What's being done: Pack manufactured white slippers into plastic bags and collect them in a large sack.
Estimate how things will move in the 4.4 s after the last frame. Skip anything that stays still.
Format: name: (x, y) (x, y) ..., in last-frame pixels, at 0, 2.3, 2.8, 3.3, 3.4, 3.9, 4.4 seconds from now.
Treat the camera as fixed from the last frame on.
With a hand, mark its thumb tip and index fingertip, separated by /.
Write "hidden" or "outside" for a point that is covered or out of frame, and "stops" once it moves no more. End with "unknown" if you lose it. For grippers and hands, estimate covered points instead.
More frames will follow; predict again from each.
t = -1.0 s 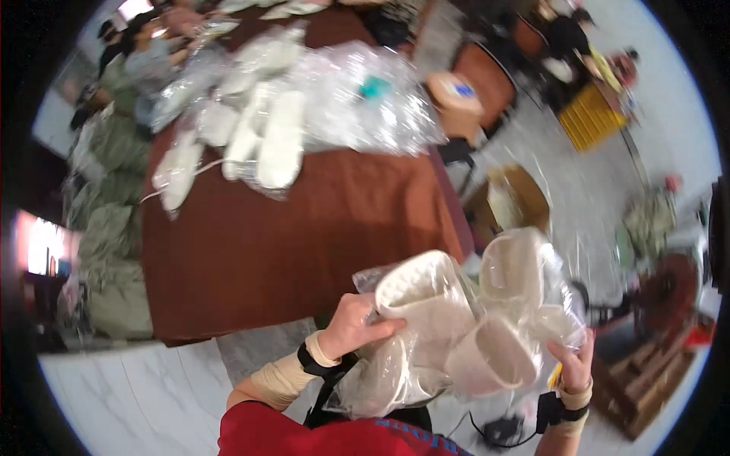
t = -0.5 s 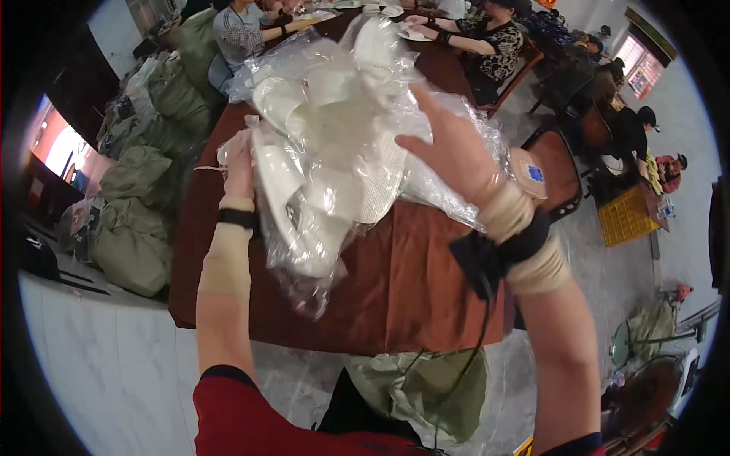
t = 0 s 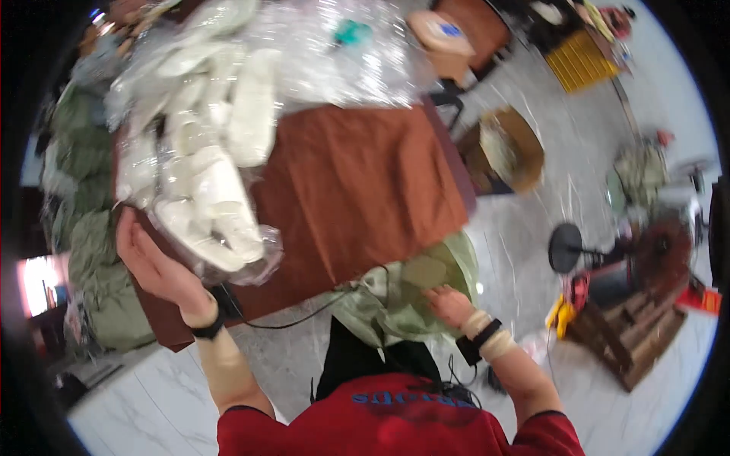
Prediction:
bunch of bagged white slippers: hidden (518, 280) (159, 59) (186, 131) stops
large green woven sack: (405, 293) (399, 306) (399, 306) (399, 306) (399, 306) (419, 281) (416, 278)
left hand: (149, 230)/(142, 211) (490, 370)/(502, 356) (141, 87)/(148, 78) (106, 151)/(105, 145) (76, 177)/(78, 168) (392, 336)/(388, 329) (401, 279)/(397, 266)
right hand: (428, 306)/(425, 298) (606, 291)/(606, 284) (216, 88)/(192, 39) (403, 169)/(386, 144) (460, 220)/(446, 206) (437, 299)/(443, 288) (443, 284)/(443, 280)

